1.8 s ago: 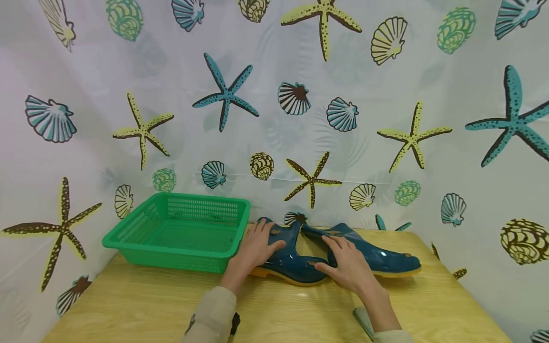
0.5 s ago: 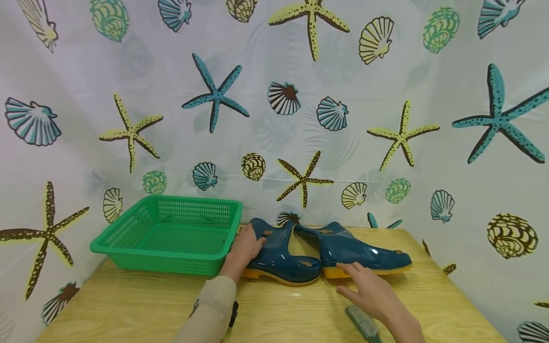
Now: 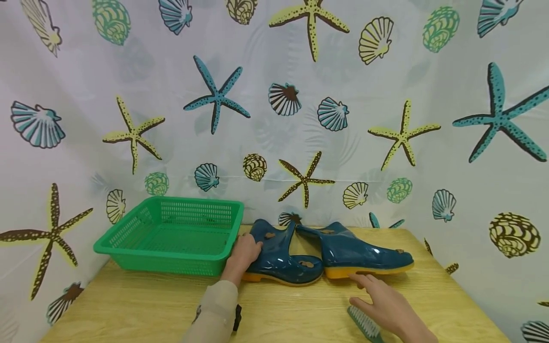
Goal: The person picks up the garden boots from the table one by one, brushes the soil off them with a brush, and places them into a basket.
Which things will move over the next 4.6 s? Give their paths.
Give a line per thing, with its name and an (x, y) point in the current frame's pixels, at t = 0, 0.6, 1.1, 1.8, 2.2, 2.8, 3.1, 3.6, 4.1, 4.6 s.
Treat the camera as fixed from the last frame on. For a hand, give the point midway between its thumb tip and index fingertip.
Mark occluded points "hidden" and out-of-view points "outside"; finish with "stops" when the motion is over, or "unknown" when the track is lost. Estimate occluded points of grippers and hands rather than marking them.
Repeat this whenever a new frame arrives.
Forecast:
blue rubber boot with yellow sole: (278, 255) (276, 253) (276, 252) (276, 251) (276, 249) (275, 248) stops
left hand: (258, 239) (255, 234) (254, 232) (253, 229) (253, 228) (253, 225) stops
right hand: (346, 283) (357, 295) (366, 308) (373, 320) (378, 326) stops

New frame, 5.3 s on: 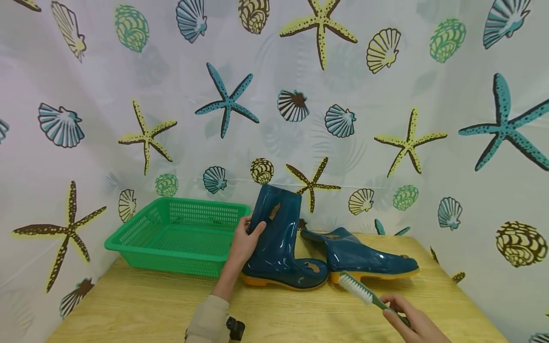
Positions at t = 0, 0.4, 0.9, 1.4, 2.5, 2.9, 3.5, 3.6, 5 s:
blue rubber boot with yellow sole: (277, 245) (277, 244) (276, 244) (272, 256) stops
green scrub brush with white bristles: (371, 296) (361, 277) (340, 245) (322, 233) (312, 228) (309, 226) (307, 229) (306, 229) (303, 227)
left hand: (263, 217) (264, 217) (264, 218) (261, 221) (263, 228) (259, 231) stops
right hand: (376, 297) (366, 278) (347, 248) (326, 232) (317, 228) (314, 227) (311, 229) stops

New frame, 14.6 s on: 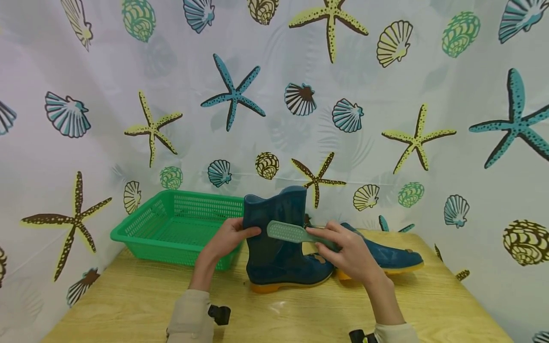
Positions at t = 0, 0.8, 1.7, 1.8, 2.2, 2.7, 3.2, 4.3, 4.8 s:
green scrub brush with white bristles: (302, 234) (302, 235) (301, 236) (301, 237) (305, 232) (302, 236) (311, 226) (303, 231) (299, 239)

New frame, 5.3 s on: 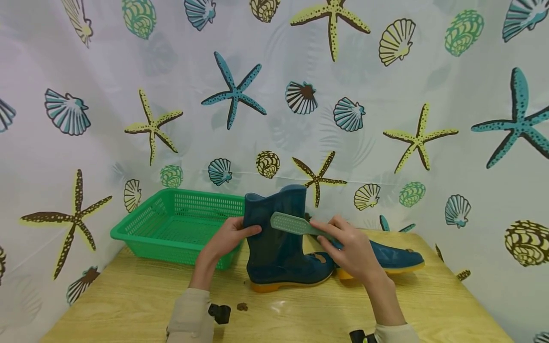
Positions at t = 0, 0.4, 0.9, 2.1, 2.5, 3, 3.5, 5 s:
green scrub brush with white bristles: (305, 227) (305, 236) (324, 222) (338, 231) (339, 237) (339, 236) (335, 246) (336, 254)
right hand: (315, 229) (314, 234) (330, 224) (345, 230) (345, 235) (344, 235) (340, 244) (341, 256)

